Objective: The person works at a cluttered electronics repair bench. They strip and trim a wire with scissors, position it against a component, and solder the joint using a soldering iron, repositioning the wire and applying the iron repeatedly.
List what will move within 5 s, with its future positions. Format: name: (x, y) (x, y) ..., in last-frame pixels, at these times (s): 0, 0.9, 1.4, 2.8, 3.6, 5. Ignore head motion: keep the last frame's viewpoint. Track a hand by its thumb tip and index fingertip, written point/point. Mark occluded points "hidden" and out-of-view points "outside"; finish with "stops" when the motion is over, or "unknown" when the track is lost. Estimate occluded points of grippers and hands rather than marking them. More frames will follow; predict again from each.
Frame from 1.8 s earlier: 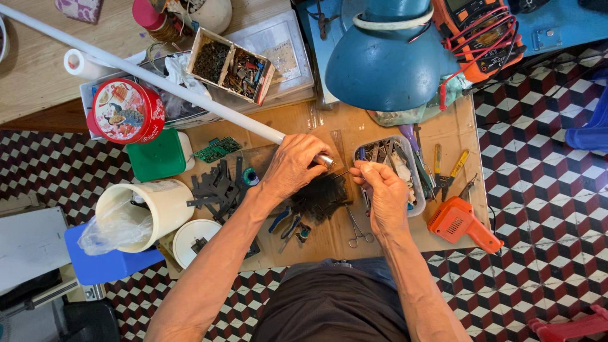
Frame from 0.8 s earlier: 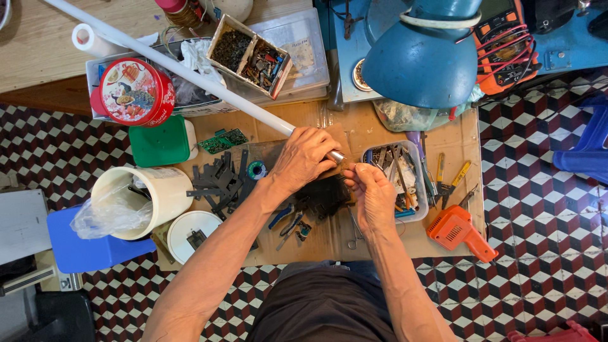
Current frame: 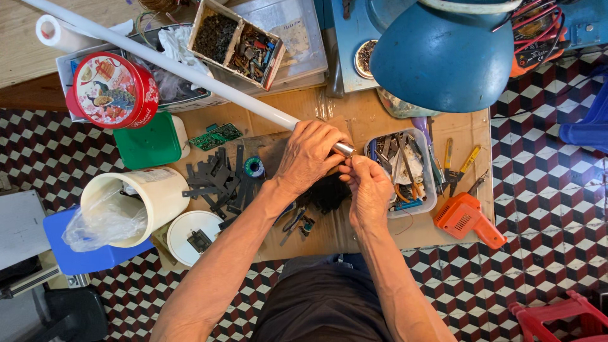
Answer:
long white tube lamp with metal end cap: (185, 71) (198, 82) (215, 85) stops
steel scissor-handled forceps: hidden hidden hidden (368, 233) (371, 264) (370, 238)
short thin piece of wire: (349, 157) (352, 163) (360, 200) (327, 209) (365, 224) (359, 196)
left hand: (347, 155)/(345, 140) (348, 161)/(348, 145) (351, 206)/(351, 195) (330, 196)/(332, 198) (364, 215)/(369, 212) (352, 196)/(357, 192)
right hand: (359, 157)/(353, 158) (361, 164)/(355, 163) (363, 204)/(355, 202) (361, 225)/(370, 214) (371, 228)/(359, 215) (362, 271)/(369, 248)

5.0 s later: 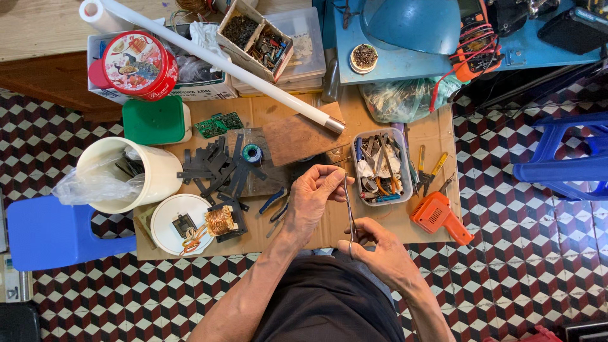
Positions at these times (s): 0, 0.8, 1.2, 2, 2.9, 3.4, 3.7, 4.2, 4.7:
steel scissor-handled forceps: (351, 217) (355, 218) (354, 218) (368, 191) (375, 187) (385, 189) (380, 187) (368, 187) (364, 192)
short thin piece of wire: (344, 175) (347, 174) (347, 172) (357, 152) (367, 149) (375, 147) (374, 144) (364, 142) (362, 144)
left hand: (338, 173)/(342, 173) (338, 173)/(346, 173) (337, 171)/(349, 174) (348, 150)/(357, 155) (356, 150)/(367, 151) (363, 150)/(372, 149) (362, 147)/(373, 146) (353, 145)/(365, 144) (351, 147)/(362, 145)
right hand: (342, 246)/(348, 231) (350, 245)/(348, 239) (351, 244)/(346, 240) (381, 213)/(362, 219) (404, 212)/(365, 217) (418, 216)/(384, 219) (407, 218)/(365, 220) (380, 214)/(353, 216) (363, 217)/(350, 216)

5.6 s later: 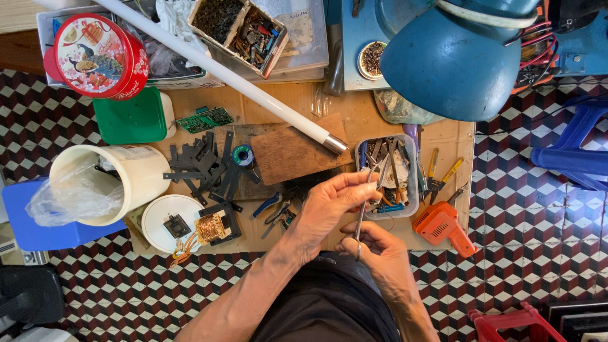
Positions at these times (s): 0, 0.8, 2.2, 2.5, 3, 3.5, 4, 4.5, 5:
steel scissor-handled forceps: (362, 214) (288, 183) (269, 172) stops
left hand: (362, 191)/(372, 182) (285, 192)/(287, 179) (253, 172)/(257, 168) (255, 175)/(260, 168) (256, 173)/(258, 170) (258, 173)/(262, 169) stops
right hand: (347, 242)/(344, 229) (314, 245)/(313, 235) (295, 205)/(294, 185) (294, 207)/(290, 185) (296, 208)/(292, 187) (298, 210)/(292, 189) (296, 204)/(289, 184) (297, 205)/(289, 184) (301, 208)/(294, 187)

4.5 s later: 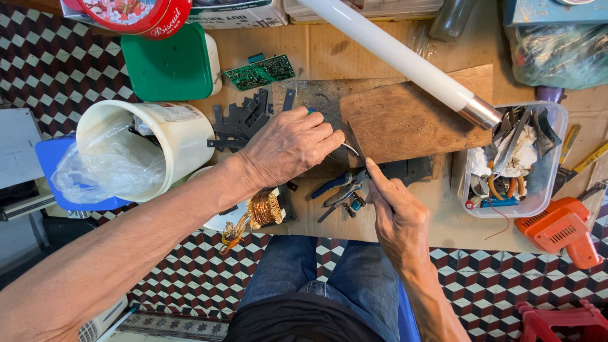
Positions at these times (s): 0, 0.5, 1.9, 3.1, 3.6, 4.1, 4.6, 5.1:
steel scissor-handled forceps: (346, 145) (346, 143) (349, 142) (350, 143) (318, 137) (317, 140) stops
slim metal file: (359, 150) (363, 154) (384, 159) (384, 155) (369, 156) (368, 161) (367, 154) (368, 152)
left hand: (327, 142)/(332, 136) (328, 142)/(331, 136) (327, 144)/(337, 132) (328, 145)/(339, 133) (327, 148)/(341, 129) (329, 151)/(343, 129) (330, 153)/(343, 130) (335, 156)/(344, 132)
right hand: (374, 187)/(369, 159) (378, 192)/(374, 164) (396, 200)/(393, 171) (391, 192)/(391, 164) (375, 193)/(372, 168) (372, 193)/(371, 167) (368, 205)/(369, 177) (365, 197)/(368, 168)

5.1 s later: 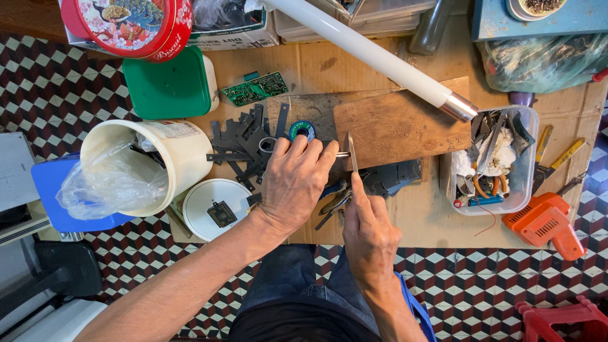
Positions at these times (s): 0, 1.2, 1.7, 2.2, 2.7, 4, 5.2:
long white tube lamp with metal end cap: (370, 53) (370, 53) outside outside outside outside outside
steel scissor-handled forceps: (308, 152) (385, 206) (429, 190) (418, 179) (418, 174) (421, 167) (419, 164)
slim metal file: (353, 158) (435, 193) hidden hidden hidden hidden hidden
left hand: (325, 163)/(331, 140) (404, 188)/(407, 175) (433, 134)/(448, 96) (431, 125)/(447, 105) (425, 128)/(447, 99) (429, 131)/(456, 91) (428, 129)/(456, 91)
right hand: (354, 200)/(355, 172) (382, 220)/(399, 179) (427, 192)/(435, 165) (419, 168)/(417, 146) (421, 167)/(423, 146) (423, 161)/(425, 139) (420, 160)/(420, 141)

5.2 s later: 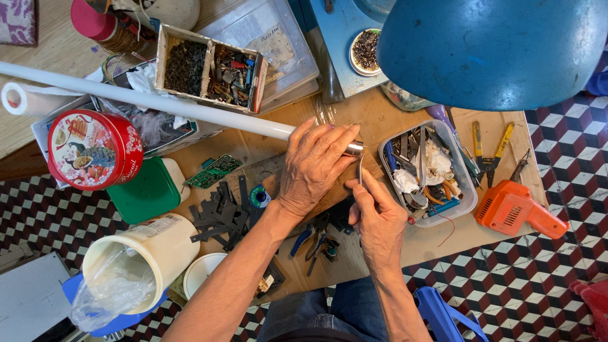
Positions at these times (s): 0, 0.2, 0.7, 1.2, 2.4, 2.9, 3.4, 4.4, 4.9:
long white tube lamp with metal end cap: (181, 108) (181, 108) (179, 108) (133, 86) (115, 76) (115, 76) (127, 78) (159, 97) (159, 97)
steel scissor-handled forceps: (360, 190) (360, 190) (360, 189) (358, 169) hidden (367, 149) (366, 170) (366, 190) (394, 173)
round red biscuit tin: (93, 149) (93, 149) (93, 149) (93, 149) (93, 149) (90, 115) (95, 126) stops
flat brown wooden block: (334, 187) (334, 187) (334, 187) (334, 187) (334, 187) (334, 187) (334, 187) (334, 187) (320, 180)
left hand: (353, 160)/(356, 126) (354, 161)/(357, 127) (355, 161)/(358, 130) (348, 146)/(345, 109) (77, 111)/(36, 129) (85, 129)/(68, 137) (165, 29)/(141, 23) (277, 137)/(278, 139) (257, 183)/(279, 178)
right hand: (358, 187)/(356, 169) (357, 187)/(354, 172) (359, 187)/(357, 172) (355, 165)/(351, 154) unknown

